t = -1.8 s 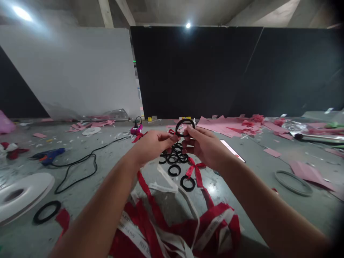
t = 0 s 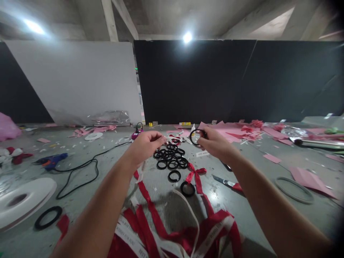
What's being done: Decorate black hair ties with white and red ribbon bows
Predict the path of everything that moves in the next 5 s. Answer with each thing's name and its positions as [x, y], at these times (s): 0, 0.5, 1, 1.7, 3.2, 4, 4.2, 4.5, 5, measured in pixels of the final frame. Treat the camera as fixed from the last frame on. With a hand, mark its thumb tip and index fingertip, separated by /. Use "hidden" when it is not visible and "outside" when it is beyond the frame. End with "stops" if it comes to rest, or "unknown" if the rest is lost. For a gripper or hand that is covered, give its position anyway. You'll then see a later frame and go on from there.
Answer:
black hair tie: [198, 138] [174, 174] stops
white printed ribbon: [142, 169] [169, 138] [182, 136] [159, 135] [168, 133] [171, 140] [171, 138] [177, 138] [173, 140]
left hand: [169, 138]/[165, 143] [171, 135]/[169, 139] [175, 141]/[175, 142] [147, 140]/[153, 123] [146, 134]/[147, 135] [175, 131]/[177, 134] [171, 131]/[174, 134] [175, 137]/[179, 142] [179, 142]/[178, 150]
right hand: [199, 140]/[199, 140] [173, 169]/[168, 167] [200, 125]/[192, 124] [200, 133]/[199, 132] [210, 126]/[201, 126] [172, 145]/[172, 147] [163, 157]/[170, 147] [172, 156]/[170, 164] [173, 152]/[166, 159]

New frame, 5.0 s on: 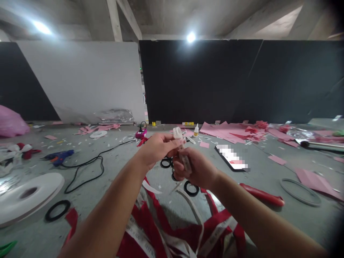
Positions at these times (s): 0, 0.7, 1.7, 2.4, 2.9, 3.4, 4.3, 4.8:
white printed ribbon: [179, 139] [169, 137] [182, 150] [189, 148] [178, 139] [177, 144] [185, 143] [182, 141]
left hand: [185, 141]/[183, 149] [177, 135]/[178, 140] [189, 160]/[186, 129] [195, 153]/[187, 159] [184, 140]/[181, 145] [185, 143]/[179, 149] [188, 147]/[186, 152] [186, 144]/[181, 151]
right hand: [178, 150]/[172, 157] [173, 148]/[172, 155] [182, 144]/[178, 145] [186, 139]/[187, 144] [178, 150]/[179, 153] [179, 147]/[177, 152] [184, 139]/[183, 143] [184, 138]/[181, 142]

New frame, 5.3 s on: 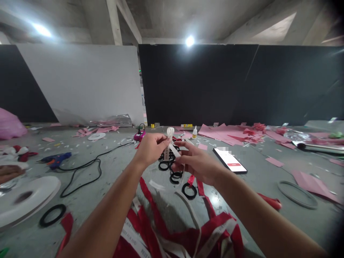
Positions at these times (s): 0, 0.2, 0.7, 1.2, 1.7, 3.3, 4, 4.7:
white printed ribbon: [170, 141] [167, 140] [192, 156] [185, 156] [180, 148] [185, 152] [180, 147] [178, 147]
left hand: [173, 140]/[170, 148] [172, 137]/[168, 144] [188, 171]/[181, 177] [188, 164]/[186, 166] [181, 156]/[178, 161] [189, 153]/[190, 152] [183, 144]/[182, 146] [182, 142]/[179, 146]
right hand: [175, 158]/[173, 144] [178, 151]/[178, 156] [200, 134]/[191, 145] [192, 139]/[181, 138] [184, 144]/[183, 148] [187, 136]/[184, 144] [177, 147]/[181, 151] [183, 138]/[182, 146]

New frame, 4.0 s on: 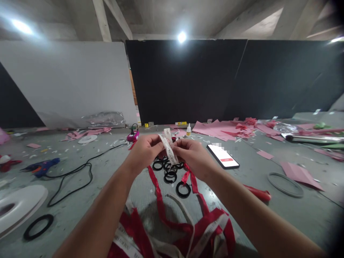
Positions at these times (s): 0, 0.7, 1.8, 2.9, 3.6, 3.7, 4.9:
white printed ribbon: [169, 147] [167, 147] [177, 162] [174, 143] [170, 148] [169, 149] [159, 196]
left hand: [172, 143]/[172, 146] [171, 141]/[170, 146] [181, 175]/[183, 175] [180, 145]/[175, 143] [178, 150]/[175, 150] [177, 151]/[174, 151] [158, 197]/[156, 201]
right hand: [167, 147]/[171, 151] [171, 138]/[172, 145] [176, 158]/[166, 144] [179, 145]/[174, 148] [174, 144]/[176, 152] [172, 146]/[174, 152] [196, 191]/[192, 190]

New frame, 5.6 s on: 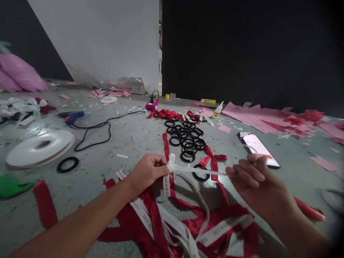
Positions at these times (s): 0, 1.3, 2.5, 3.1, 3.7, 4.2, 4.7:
white printed ribbon: [172, 168] [188, 191] [188, 195] [192, 201] [197, 192] [196, 195] [201, 182]
left hand: [172, 170]/[167, 173] [192, 203]/[180, 199] [190, 201]/[182, 203] [192, 205]/[189, 203] [189, 195]/[191, 194] [192, 194]/[193, 194] [177, 170]/[173, 176]
right hand: [262, 157]/[254, 162] [202, 188]/[201, 181] [195, 196]/[196, 197] [194, 197]/[189, 201] [198, 190]/[198, 193] [194, 195]/[196, 197] [205, 181]/[205, 186]

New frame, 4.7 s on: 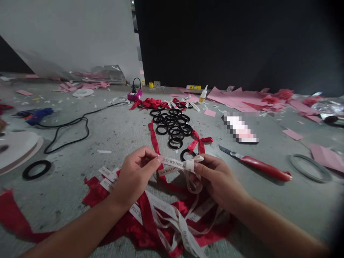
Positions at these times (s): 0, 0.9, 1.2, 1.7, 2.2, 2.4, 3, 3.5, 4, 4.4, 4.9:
white printed ribbon: [187, 165] [189, 163] [184, 168] [182, 168] [182, 169] [182, 170] [185, 169] [182, 166] [181, 165] [181, 164] [176, 162]
left hand: [162, 156]/[159, 163] [155, 157]/[149, 141] [179, 179]/[180, 162] [169, 166]/[174, 163] [167, 163]/[172, 160] [166, 162]/[171, 159] [165, 172]/[171, 154] [175, 163]/[174, 167] [176, 162]/[175, 166] [175, 159]/[174, 164] [170, 155]/[169, 165]
right hand: [190, 163]/[191, 168] [193, 160]/[191, 168] [188, 166]/[183, 167] [187, 168]/[182, 167] [187, 166]/[183, 170] [186, 166]/[181, 167] [189, 167]/[186, 162] [196, 171]/[194, 151] [183, 173]/[182, 160] [188, 172]/[187, 172] [230, 168]/[220, 175]

